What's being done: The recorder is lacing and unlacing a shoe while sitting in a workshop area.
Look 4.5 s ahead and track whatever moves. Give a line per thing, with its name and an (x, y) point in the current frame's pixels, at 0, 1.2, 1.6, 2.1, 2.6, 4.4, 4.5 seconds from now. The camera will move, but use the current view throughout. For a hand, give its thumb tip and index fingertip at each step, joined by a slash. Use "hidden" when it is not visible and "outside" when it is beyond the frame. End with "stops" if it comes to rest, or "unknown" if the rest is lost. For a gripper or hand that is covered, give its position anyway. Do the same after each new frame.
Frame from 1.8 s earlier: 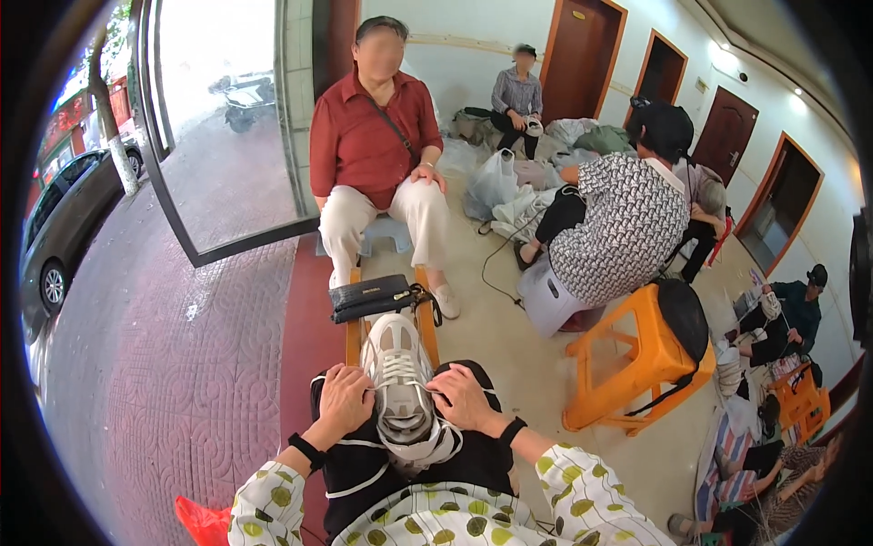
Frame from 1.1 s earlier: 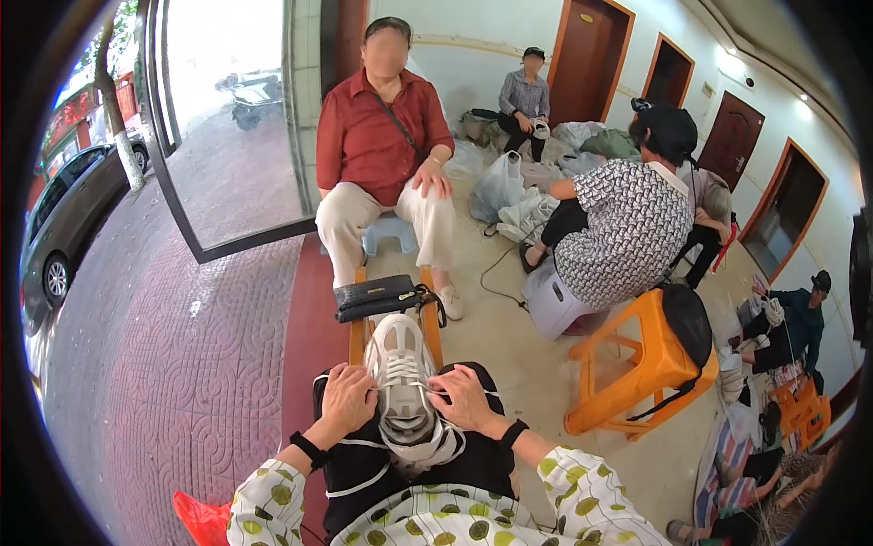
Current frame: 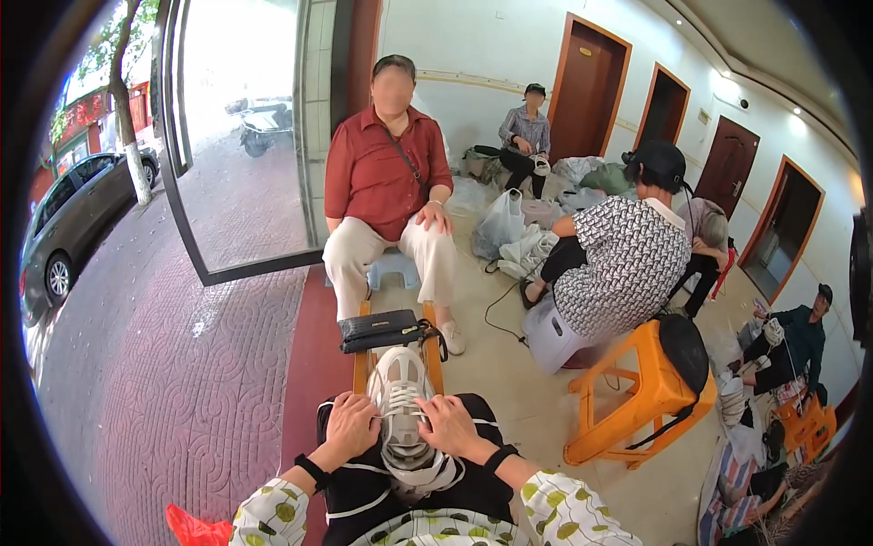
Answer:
left hand: (378, 419)/(376, 415) (378, 419)/(376, 415) (345, 415)/(351, 412) (366, 422)/(364, 409) (379, 419)/(377, 406) (365, 412)/(366, 402) (364, 413)/(365, 403)
right hand: (422, 422)/(419, 398) (427, 421)/(423, 403) (460, 395)/(453, 389) (449, 411)/(446, 403) (468, 406)/(464, 403) (451, 405)/(449, 403) (450, 406)/(449, 403)

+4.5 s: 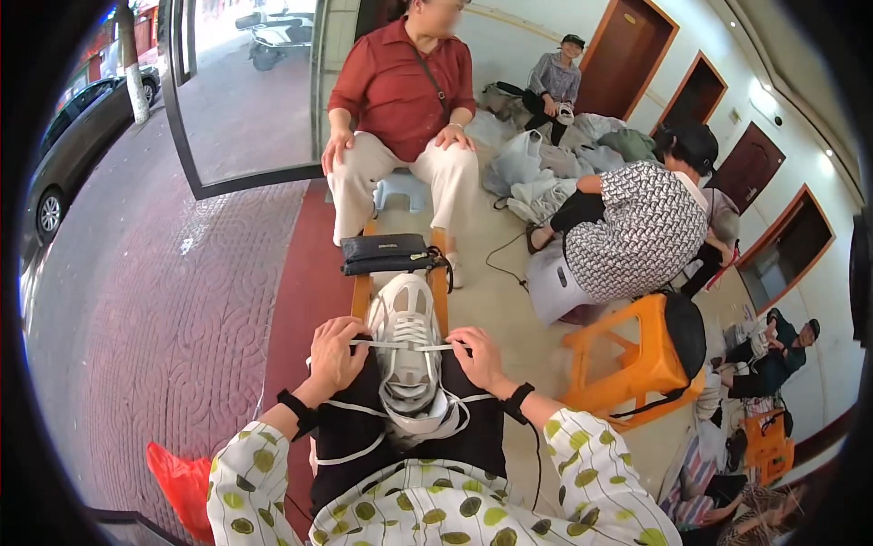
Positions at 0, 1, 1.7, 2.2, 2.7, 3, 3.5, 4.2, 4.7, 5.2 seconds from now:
left hand: (364, 348)/(366, 336) (338, 327)/(347, 321) (261, 403)/(262, 395) (373, 347)/(375, 332) (370, 345)/(376, 338) (300, 355)/(312, 360) (219, 433)/(222, 428) (298, 402)/(305, 395) (369, 370)/(375, 366) (375, 362)/(377, 360)
right hand: (454, 345)/(452, 342) (537, 314)/(528, 302) (505, 347)/(502, 336) (431, 353)/(430, 340) (465, 334)/(456, 333) (570, 321)/(563, 312) (604, 365)/(600, 362) (492, 348)/(486, 343) (445, 358)/(440, 353) (449, 355)/(446, 350)

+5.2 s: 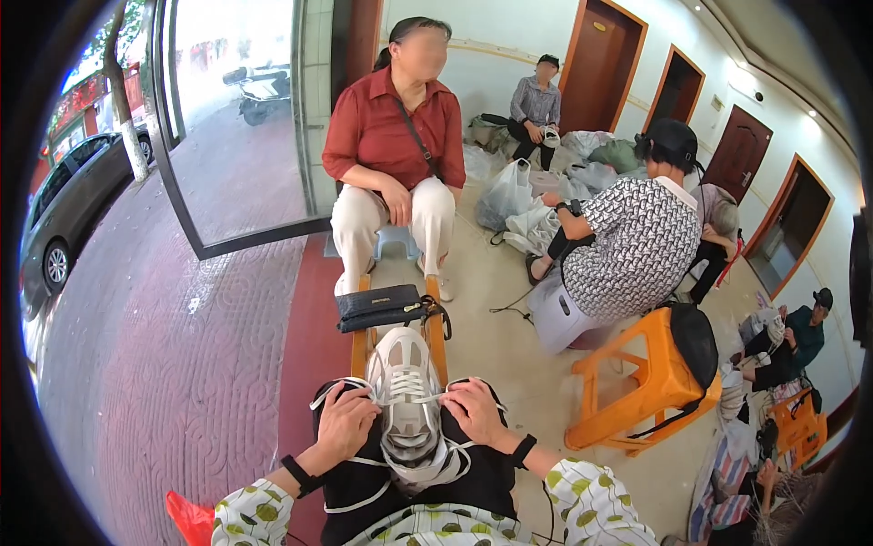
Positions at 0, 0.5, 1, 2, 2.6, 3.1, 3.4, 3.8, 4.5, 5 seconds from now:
left hand: (373, 416)/(375, 414) (362, 420)/(371, 416) (344, 403)/(350, 401) (359, 417)/(367, 415) (360, 418)/(368, 414) (362, 416)/(369, 414) (363, 418)/(369, 416) (364, 417)/(370, 415) (369, 417)/(376, 415) (366, 409)/(374, 407)
right hand: (447, 405)/(444, 400) (445, 408)/(441, 403) (427, 396)/(426, 395) (438, 406)/(435, 400) (440, 407)/(436, 401) (442, 406)/(438, 401) (443, 405)/(439, 401) (444, 404)/(440, 399) (454, 407)/(452, 403) (440, 393)/(440, 391)

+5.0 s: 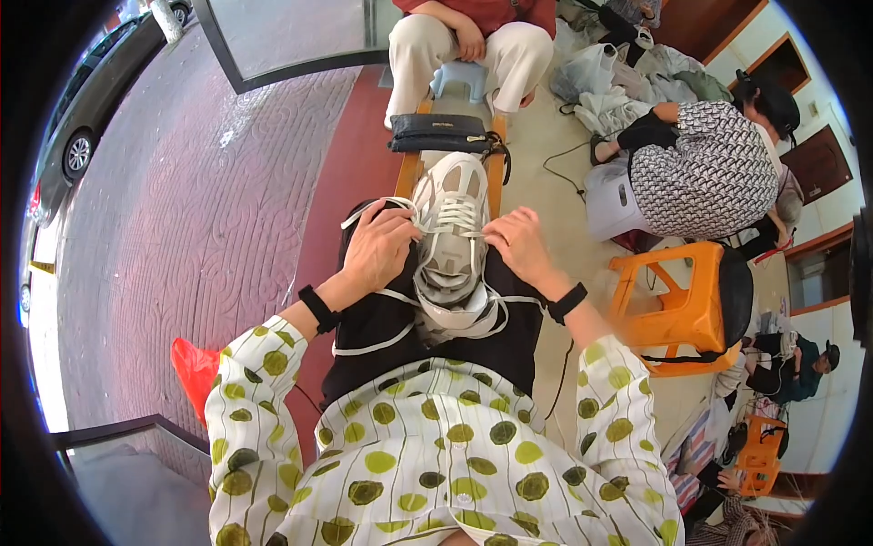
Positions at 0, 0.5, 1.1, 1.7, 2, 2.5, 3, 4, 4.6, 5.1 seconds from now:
right hand: (489, 236)/(489, 234) (487, 241)/(486, 240) (479, 244)/(478, 242) (482, 238)/(489, 239) (472, 241)/(482, 239) (475, 252)/(473, 239) (477, 266)/(472, 244) (455, 271)/(458, 268) (485, 254)/(490, 252) (487, 254)/(490, 250)

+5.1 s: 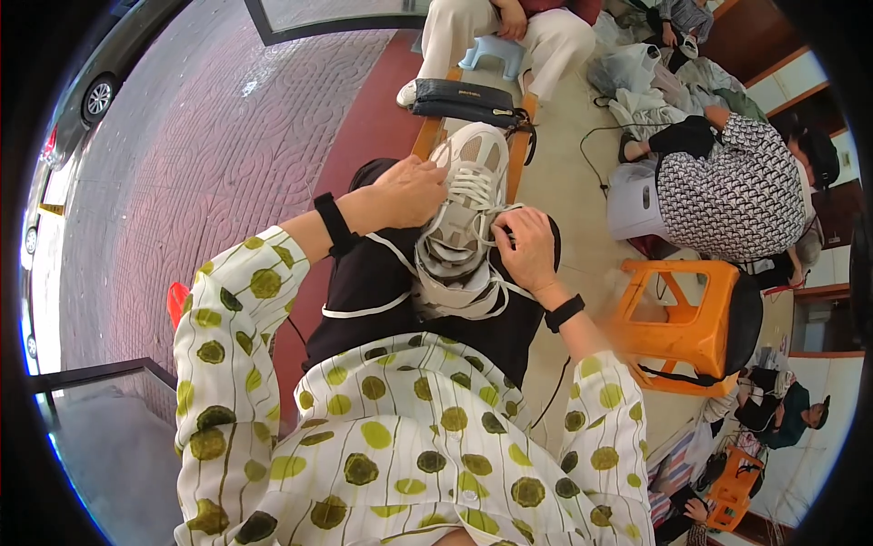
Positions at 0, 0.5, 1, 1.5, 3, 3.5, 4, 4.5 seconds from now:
left hand: (431, 201)/(427, 197) (431, 204)/(426, 197) (434, 200)/(426, 201) (435, 197)/(428, 198) (444, 197)/(439, 194) (443, 228)/(440, 199) (438, 214)/(438, 198) (443, 207)/(439, 196)
right hand: (498, 230)/(502, 227) (499, 232)/(504, 229) (494, 235)/(500, 233) (497, 231)/(503, 232) (454, 220)/(455, 216) (455, 217)/(452, 213) (455, 213)/(457, 209) (454, 215)/(451, 216)

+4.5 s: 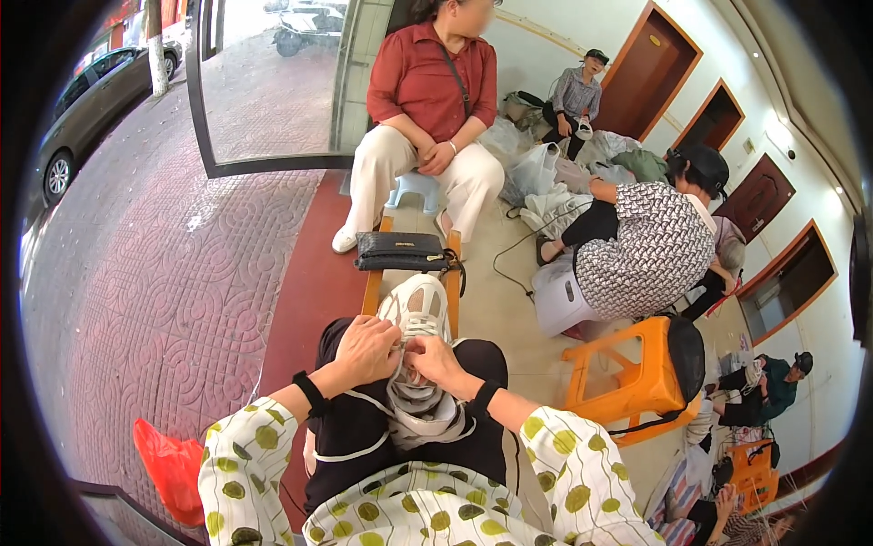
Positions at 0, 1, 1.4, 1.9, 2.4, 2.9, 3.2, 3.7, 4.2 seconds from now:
white shoelace: (419, 329) (417, 347) (422, 340) (423, 335) (433, 374) (440, 366) (439, 362) (431, 368) (411, 330)
left hand: (398, 350)/(392, 342) (398, 355)/(397, 342) (404, 345)/(402, 339) (387, 341)/(391, 334) (387, 350)/(378, 348) (405, 346)/(396, 334) (404, 345)/(400, 333) (396, 353)/(393, 346) (381, 332)/(380, 326)
right hand: (407, 355)/(404, 357) (433, 399)/(430, 395) (426, 404)/(425, 401) (419, 395)/(422, 387) (494, 400)/(489, 404) (563, 423)/(567, 424) (563, 424)/(566, 425) (491, 375)/(487, 367) (425, 377)/(429, 370)

